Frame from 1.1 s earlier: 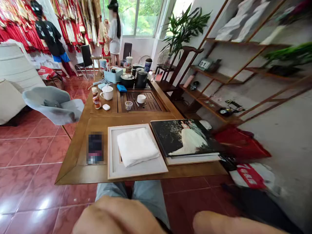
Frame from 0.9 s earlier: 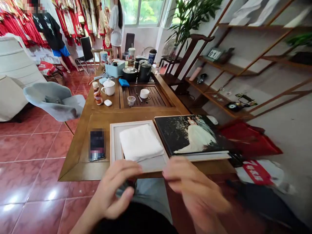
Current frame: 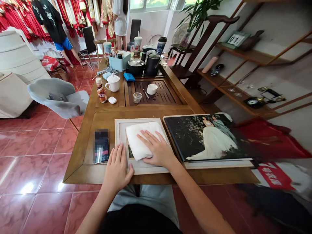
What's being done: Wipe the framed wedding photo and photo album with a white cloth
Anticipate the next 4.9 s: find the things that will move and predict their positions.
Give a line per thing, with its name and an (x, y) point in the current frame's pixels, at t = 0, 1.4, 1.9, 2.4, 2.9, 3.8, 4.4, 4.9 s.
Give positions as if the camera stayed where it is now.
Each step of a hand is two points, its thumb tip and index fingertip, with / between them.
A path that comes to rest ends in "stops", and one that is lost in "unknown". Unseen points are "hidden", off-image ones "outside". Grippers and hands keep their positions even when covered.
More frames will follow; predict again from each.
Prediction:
left hand: (129, 164)/(126, 147) (144, 166)/(126, 139) (144, 167)/(126, 139) (143, 167)/(126, 139) (143, 167)/(126, 139) (143, 171)/(125, 142) (141, 166)/(126, 141) (140, 165)/(127, 142)
right hand: (143, 156)/(137, 136) (146, 149)/(137, 140) (143, 156)/(134, 146) (143, 157)/(135, 146) (143, 157)/(135, 144) (142, 159)/(135, 146) (144, 157)/(139, 144) (145, 160)/(138, 148)

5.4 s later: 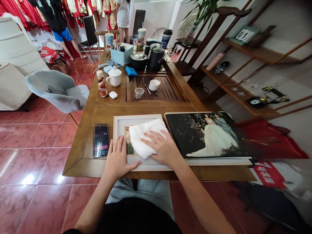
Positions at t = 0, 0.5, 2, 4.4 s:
folded white cloth: (148, 138) (146, 142) (143, 143) (147, 142)

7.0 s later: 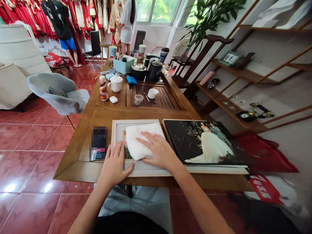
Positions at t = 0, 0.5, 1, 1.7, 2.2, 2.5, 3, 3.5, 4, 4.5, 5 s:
folded white cloth: (145, 140) (145, 141) (141, 146) (143, 143) (142, 146) (141, 146) (145, 143) (144, 140) (142, 144) (145, 142) (142, 143)
right hand: (143, 158)/(136, 140) (143, 159)/(138, 144) (143, 163)/(137, 148) (143, 161)/(138, 145) (143, 164)/(138, 148) (142, 163)/(137, 147) (142, 160)/(137, 143) (142, 158)/(135, 144) (143, 159)/(135, 147) stops

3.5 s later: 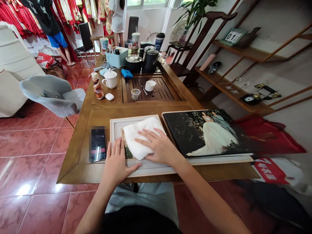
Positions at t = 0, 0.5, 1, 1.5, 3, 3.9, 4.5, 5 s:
folded white cloth: (143, 136) (141, 141) (144, 139) (142, 141) (137, 127) (151, 123) (153, 136) (153, 144)
right hand: (142, 156)/(134, 141) (144, 156)/(135, 144) (145, 155)/(136, 145) (144, 156)/(135, 145) (140, 142)/(129, 133) (150, 134)/(141, 128) (157, 148)/(145, 140) (157, 158)/(143, 148)

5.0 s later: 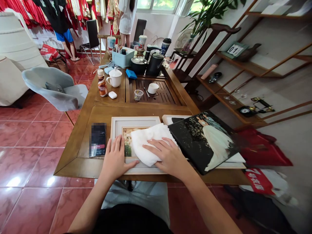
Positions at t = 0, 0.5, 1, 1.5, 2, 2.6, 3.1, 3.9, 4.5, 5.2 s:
folded white cloth: (153, 144) (150, 157) (144, 136) (144, 143) (142, 141) (143, 134) (144, 144) (143, 135) (139, 127) (134, 122)
right hand: (155, 158)/(142, 147) (155, 172)/(141, 159) (145, 150)/(135, 139) (148, 157)/(137, 147) (146, 156)/(135, 146) (146, 147)/(135, 138) (149, 158)/(137, 148) (147, 150)/(136, 140) (145, 141)/(133, 131) (136, 134)/(127, 128)

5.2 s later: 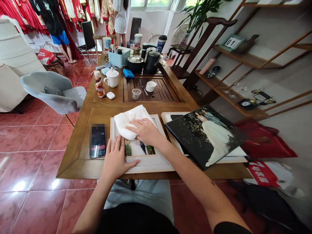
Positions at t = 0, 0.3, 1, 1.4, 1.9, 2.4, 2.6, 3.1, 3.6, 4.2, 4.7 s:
folded white cloth: (133, 122) (142, 120) (144, 147) (143, 143) (142, 137) (149, 159) (147, 162) (157, 161) (153, 144) (155, 151) (152, 143)
left hand: (138, 159)/(125, 137) (138, 159)/(125, 137) (133, 159)/(125, 140) (135, 159)/(125, 139) (137, 159)/(125, 139) (122, 151)/(125, 138) stops
right hand: (135, 134)/(126, 128) (143, 132)/(135, 126) (149, 160)/(137, 153) (148, 156)/(136, 148) (147, 150)/(135, 142) (159, 176)/(143, 165) (153, 181)/(137, 167) (166, 179)/(150, 166) (157, 159)/(144, 148) (162, 167)/(147, 155) (157, 157)/(145, 145)

